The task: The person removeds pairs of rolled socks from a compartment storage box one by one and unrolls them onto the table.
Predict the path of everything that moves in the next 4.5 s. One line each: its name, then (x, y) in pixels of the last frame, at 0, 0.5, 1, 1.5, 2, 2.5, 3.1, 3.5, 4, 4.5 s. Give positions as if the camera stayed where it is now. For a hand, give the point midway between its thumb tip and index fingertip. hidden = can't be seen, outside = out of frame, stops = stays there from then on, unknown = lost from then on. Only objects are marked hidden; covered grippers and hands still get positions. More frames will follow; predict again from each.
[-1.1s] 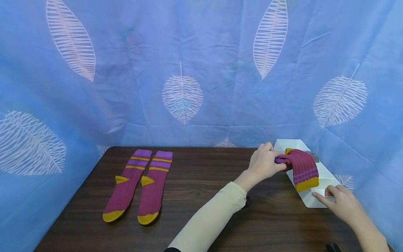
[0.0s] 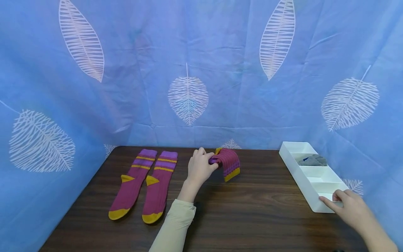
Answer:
maroon sock with yellow cuff and purple toe: (228, 162) (232, 171) (241, 183) (238, 185) (231, 183) (222, 191) (213, 197) (210, 197) (203, 195) (199, 195)
left hand: (222, 159) (228, 169) (238, 180) (237, 185) (237, 198) (222, 210) (218, 219) (216, 222) (209, 225) (203, 226)
right hand: (330, 200) (319, 191) (265, 183) (250, 182) (240, 182) (226, 183) (214, 188) (211, 192) (208, 182) (201, 175)

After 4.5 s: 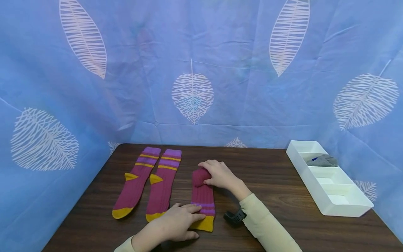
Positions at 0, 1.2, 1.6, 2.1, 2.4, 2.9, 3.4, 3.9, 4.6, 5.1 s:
maroon sock with yellow cuff and purple toe: (203, 195) (202, 193) (202, 190) (202, 190) (202, 189) (203, 187) (203, 188) (204, 188) (209, 179) (215, 174)
right hand: (205, 174) (203, 172) (197, 164) (194, 164) (197, 164) (202, 151) (195, 156) (194, 162) (223, 157) (244, 167)

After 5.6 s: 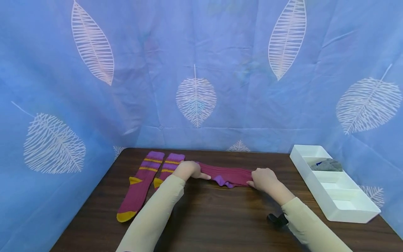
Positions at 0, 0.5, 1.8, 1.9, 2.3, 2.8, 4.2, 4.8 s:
maroon sock with yellow cuff and purple toe: (225, 176) (226, 178) (200, 193) (199, 194) (197, 194) (196, 193) (218, 181) (226, 190)
left hand: (208, 174) (212, 163) (208, 172) (208, 173) (207, 173) (205, 170) (226, 158) (233, 169)
right hand: (257, 185) (252, 201) (206, 232) (204, 234) (204, 235) (207, 242) (227, 233) (237, 244)

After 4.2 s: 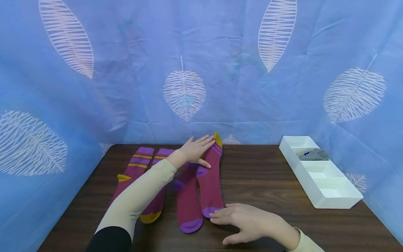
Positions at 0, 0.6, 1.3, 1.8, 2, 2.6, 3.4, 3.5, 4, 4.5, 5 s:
maroon sock with yellow cuff and purple toe: (210, 179) (219, 187) (220, 192) stops
left hand: (217, 153) (224, 164) (217, 162) (206, 152) (204, 151) (222, 158) (269, 166) (274, 165) (294, 158) (309, 157) (319, 156)
right hand: (221, 231) (231, 241) (236, 228) (251, 204) (263, 191) (312, 167) (342, 189) (343, 191) (344, 199) stops

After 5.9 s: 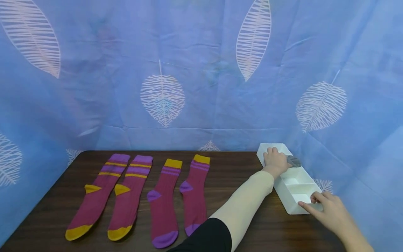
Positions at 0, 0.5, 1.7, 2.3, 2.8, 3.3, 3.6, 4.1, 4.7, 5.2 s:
pair of gray socks: (292, 162) (291, 162) (288, 165) (264, 179) (260, 212) (238, 207) (238, 205) (236, 207) (237, 203) (236, 200)
left hand: (292, 167) (285, 164) (286, 155) (269, 163) (261, 195) (237, 195) (236, 195) (239, 203) (239, 198) (239, 186)
right hand: (310, 205) (309, 204) (310, 204) (310, 204) (310, 205) (309, 204) (288, 196) (249, 207) (242, 217) (242, 217)

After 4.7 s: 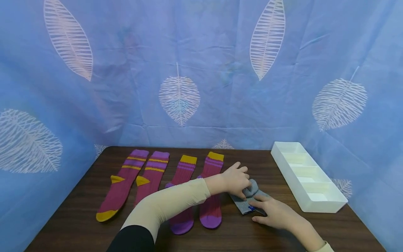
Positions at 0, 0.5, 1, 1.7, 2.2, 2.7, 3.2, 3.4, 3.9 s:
pair of gray socks: (249, 197) (248, 194) (246, 191) (245, 190) (245, 186) (244, 187) (251, 191) (255, 192) (254, 188)
left hand: (252, 195) (252, 183) (249, 171) (250, 174) (253, 159) (254, 172) (249, 173) (244, 176) (238, 189)
right hand: (255, 212) (254, 213) (255, 213) (255, 213) (254, 213) (254, 213) (266, 214) (274, 211) (278, 195)

